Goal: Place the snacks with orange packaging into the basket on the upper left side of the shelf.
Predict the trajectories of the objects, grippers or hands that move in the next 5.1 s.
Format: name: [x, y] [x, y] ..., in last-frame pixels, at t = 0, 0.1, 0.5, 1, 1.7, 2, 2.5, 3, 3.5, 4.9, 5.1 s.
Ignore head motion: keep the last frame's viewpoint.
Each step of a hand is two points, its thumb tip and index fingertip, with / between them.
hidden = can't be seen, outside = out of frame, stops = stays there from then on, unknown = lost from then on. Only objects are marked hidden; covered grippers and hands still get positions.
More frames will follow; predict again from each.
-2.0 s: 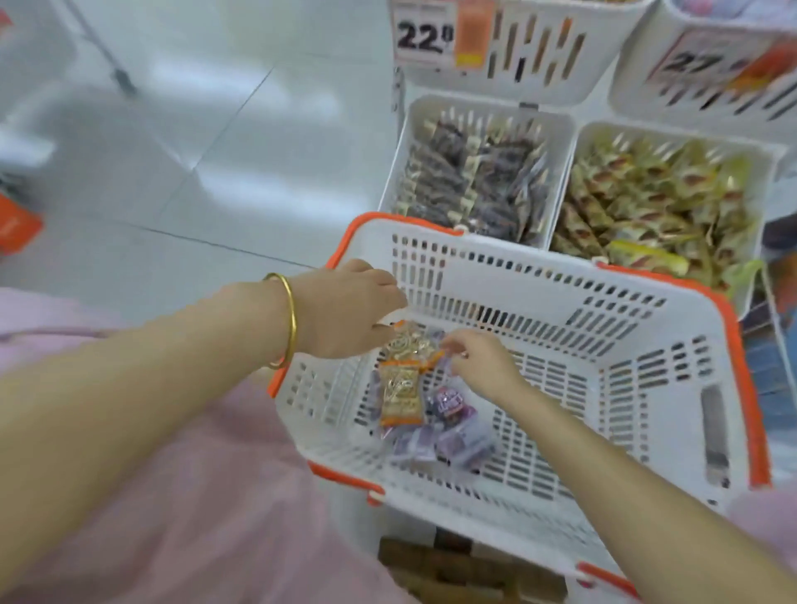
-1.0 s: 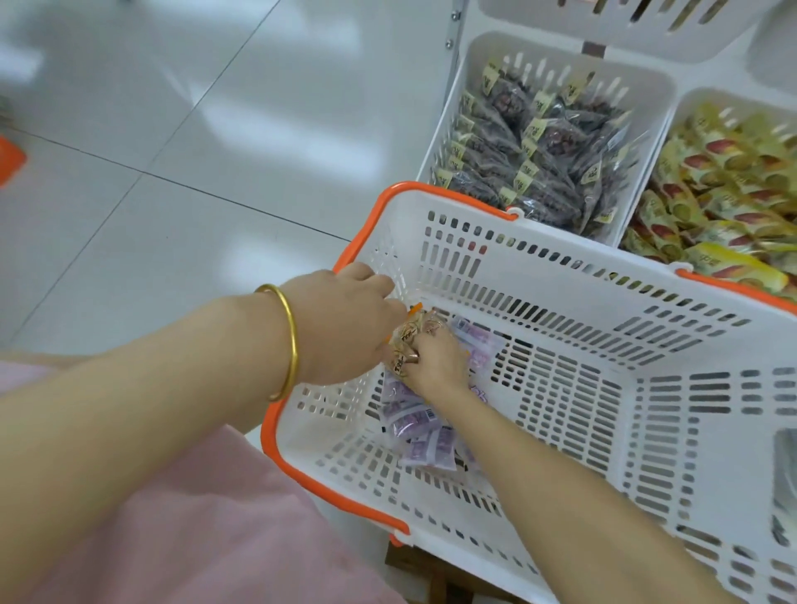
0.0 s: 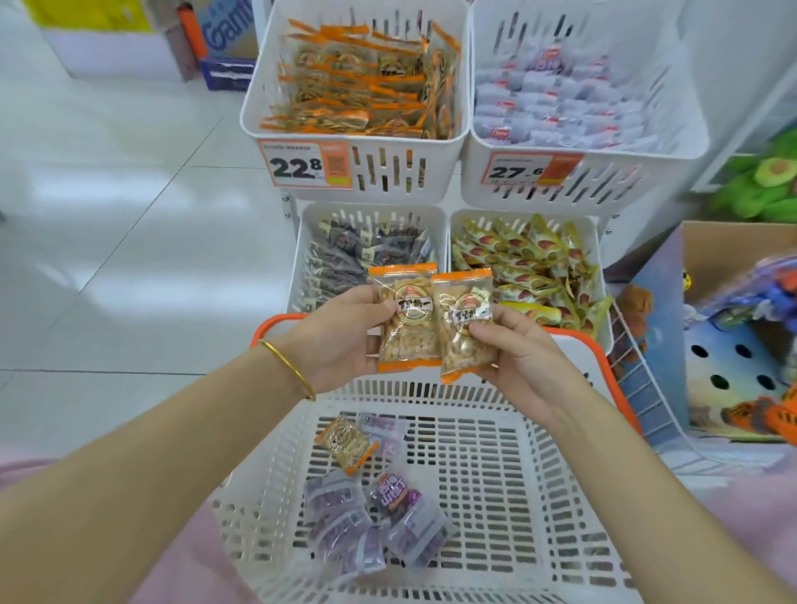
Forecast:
orange-edged snack packet: [464, 323] [456, 320] [430, 297] [416, 124] [399, 24] [402, 33] [405, 44] [427, 2] [439, 7] [419, 37] [420, 42]
orange-edged snack packet: [405, 316] [403, 314] [398, 296] [397, 138] [389, 38] [393, 49] [394, 58] hidden hidden hidden hidden
left hand: [397, 304]/[414, 305] [402, 296]/[419, 298] [432, 324]/[426, 276] [407, 162]/[385, 98] [364, 76]/[369, 56] [363, 75]/[373, 65] [362, 81]/[394, 71] [362, 70]/[391, 53] [365, 63]/[384, 57] [369, 60]/[398, 51] [372, 62]/[393, 53]
right hand: [464, 329]/[462, 314] [455, 326]/[459, 313] [422, 303]/[440, 279] [408, 133]/[417, 93] [396, 14]/outside [416, 13]/outside [401, 30]/[398, 27] outside outside [440, 19]/[425, 18] [443, 32]/[430, 33]

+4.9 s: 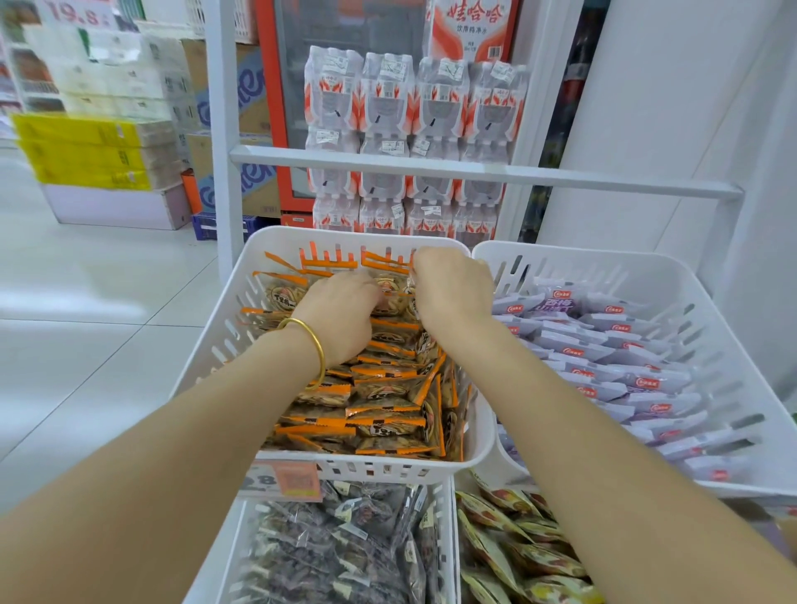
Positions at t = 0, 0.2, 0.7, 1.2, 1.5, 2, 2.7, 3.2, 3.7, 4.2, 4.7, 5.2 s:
orange-edged snack packet: outside outside outside outside outside outside outside outside outside [277, 302] [275, 309] [264, 314]
left hand: [354, 307]/[389, 290] [359, 309]/[384, 293] [370, 301]/[374, 305] [354, 301]/[368, 300] [352, 296]/[373, 289] outside outside outside outside [222, 436]/[232, 410] [221, 419]/[234, 398] [219, 415]/[237, 390]
right hand: [441, 273]/[424, 276] [444, 284]/[429, 287] [452, 273]/[438, 273] [434, 287]/[419, 288] [434, 288]/[426, 289] outside outside outside outside [278, 305]/[295, 312] [270, 331]/[275, 325] [264, 353]/[273, 339]

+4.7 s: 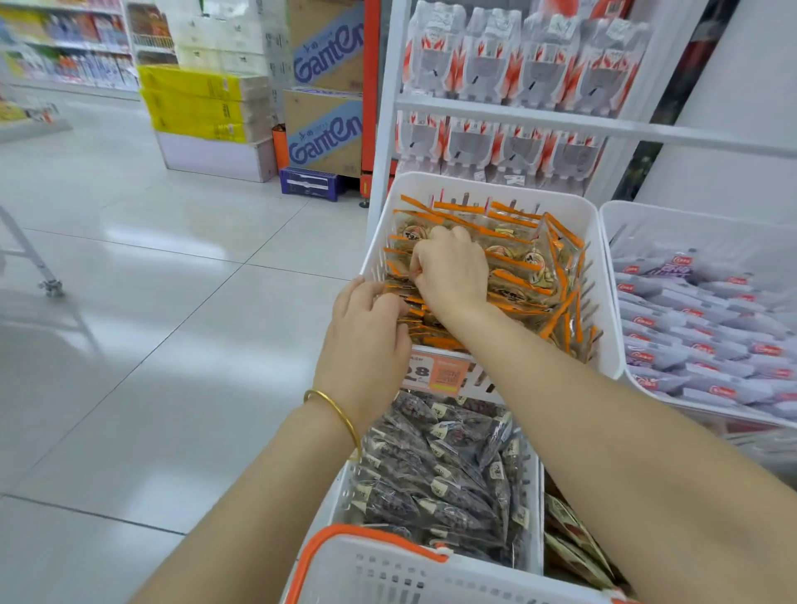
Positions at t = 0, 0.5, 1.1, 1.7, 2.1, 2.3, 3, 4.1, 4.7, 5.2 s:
left hand: [393, 319]/[398, 307] [395, 315]/[404, 300] [393, 314]/[405, 300] [386, 356]/[390, 343] outside outside outside outside outside outside
right hand: [413, 261]/[415, 258] [410, 279]/[415, 269] [423, 269]/[420, 250] [461, 279]/[455, 225] outside outside outside outside outside outside

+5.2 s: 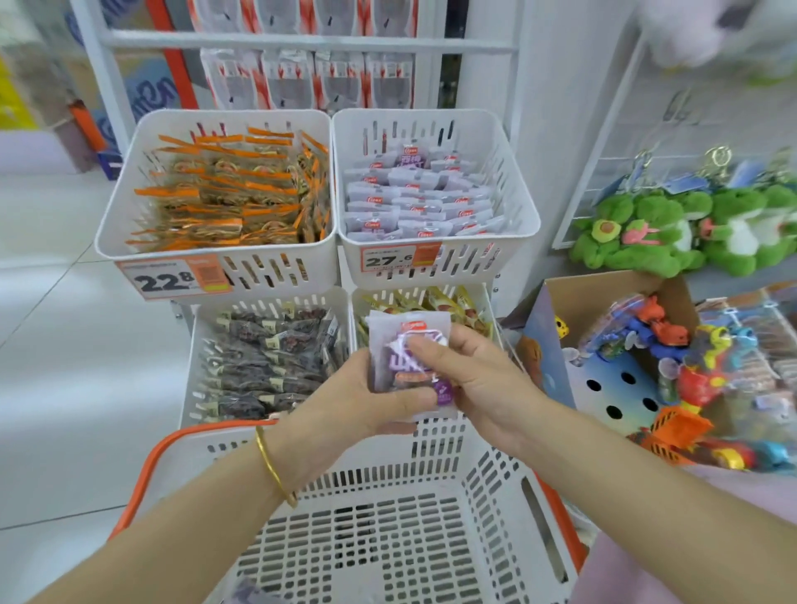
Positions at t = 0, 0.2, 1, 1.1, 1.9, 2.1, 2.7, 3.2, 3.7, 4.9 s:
purple snack packet: [389, 359] [416, 316] [520, 171] [513, 182] [498, 211] [498, 211] [498, 211] [498, 211] hidden hidden
purple snack packet: [415, 357] [444, 326] [533, 156] [524, 164] [511, 142] [495, 156] [492, 183] [492, 183] hidden hidden
left hand: [442, 395]/[419, 361] [445, 375]/[445, 316] [472, 213]/[481, 213] [473, 215]/[481, 212] [485, 202]/[485, 171] [479, 207]/[473, 177] [472, 208]/[466, 176] [475, 198]/[468, 173] [268, 542]/[286, 503] [269, 570]/[281, 533]
right hand: [413, 346]/[401, 334] [433, 323]/[441, 287] [512, 162]/[550, 151] [506, 167]/[535, 153] [517, 126]/[533, 114] [500, 149]/[509, 123] [498, 187]/[501, 174] [522, 205]/[515, 187] [360, 508]/[356, 521] outside

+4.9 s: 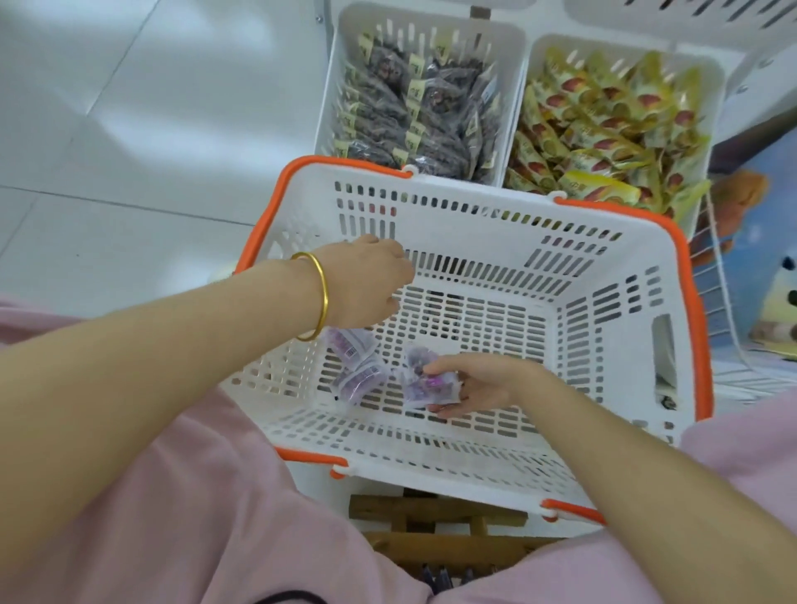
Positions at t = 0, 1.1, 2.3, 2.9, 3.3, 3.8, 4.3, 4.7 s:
purple snack packet: [436, 386] [680, 93] [662, 108] outside outside outside outside outside
purple snack packet: [420, 374] [561, 119] [589, 91] outside outside outside stops
left hand: [402, 296]/[410, 274] [553, 113]/[557, 127] [603, 184]/[575, 119] outside outside outside outside outside
right hand: [419, 374]/[416, 375] [656, 100]/[619, 98] [632, 119]/[649, 59] outside outside outside outside outside

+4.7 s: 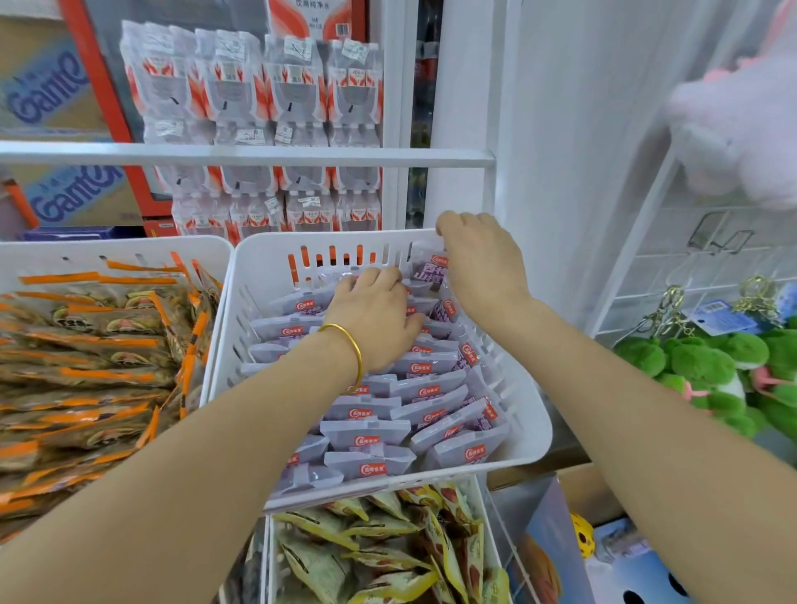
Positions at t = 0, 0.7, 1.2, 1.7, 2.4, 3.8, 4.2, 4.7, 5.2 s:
purple snack packet: [428, 265] [422, 281] [419, 285] [421, 285] [396, 288] hidden hidden hidden hidden
left hand: [423, 307]/[403, 287] [387, 305]/[380, 285] [370, 307]/[363, 303] [390, 306]/[384, 274] [392, 311]/[385, 269] unknown
right hand: [467, 246]/[447, 224] [444, 280]/[423, 262] [437, 269]/[432, 254] [436, 271]/[426, 257] [396, 302]/[404, 298] outside outside outside unknown

